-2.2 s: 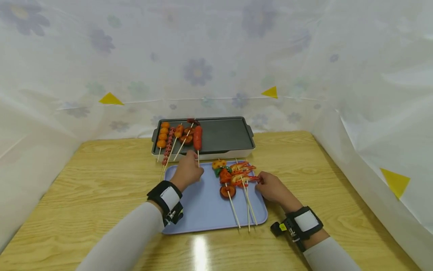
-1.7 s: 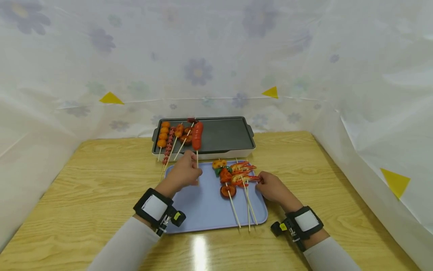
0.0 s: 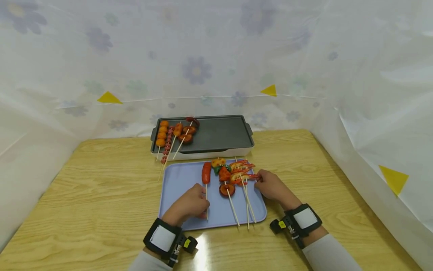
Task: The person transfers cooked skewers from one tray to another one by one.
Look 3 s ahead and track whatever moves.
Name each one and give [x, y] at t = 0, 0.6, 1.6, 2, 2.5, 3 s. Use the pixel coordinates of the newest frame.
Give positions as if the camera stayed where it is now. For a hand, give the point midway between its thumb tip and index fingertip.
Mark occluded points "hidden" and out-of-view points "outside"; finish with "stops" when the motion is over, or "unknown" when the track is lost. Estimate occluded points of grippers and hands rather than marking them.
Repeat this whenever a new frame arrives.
left hand: [209, 199] [215, 200] [212, 189] [214, 168] [199, 149] [186, 140]

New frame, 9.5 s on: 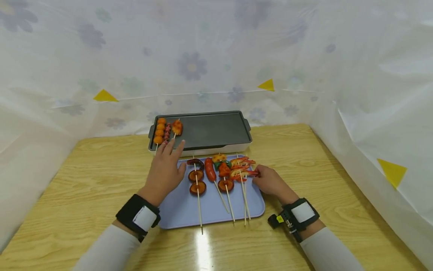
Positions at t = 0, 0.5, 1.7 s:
left hand: [187, 153] [175, 143] [178, 150]

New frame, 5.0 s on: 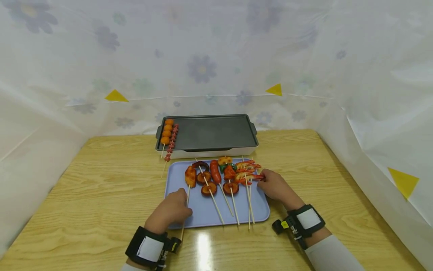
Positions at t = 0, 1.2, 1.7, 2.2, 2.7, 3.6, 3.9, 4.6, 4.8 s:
left hand: [188, 209] [187, 200] [186, 171] [180, 156] [170, 161] [165, 168] [167, 165] [164, 177] [165, 182]

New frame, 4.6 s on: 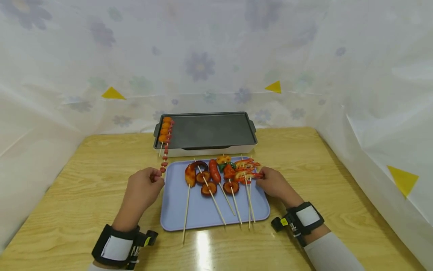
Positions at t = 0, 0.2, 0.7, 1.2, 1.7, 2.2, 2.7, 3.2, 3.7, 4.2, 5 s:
skewer of small red meat pieces: [167, 147] [170, 151] [176, 172] [173, 183] [180, 186] stops
left hand: [163, 179] [164, 185] [168, 206] [166, 218] [175, 222] [182, 222] [179, 221] [177, 196] [176, 175] [169, 157] [162, 145]

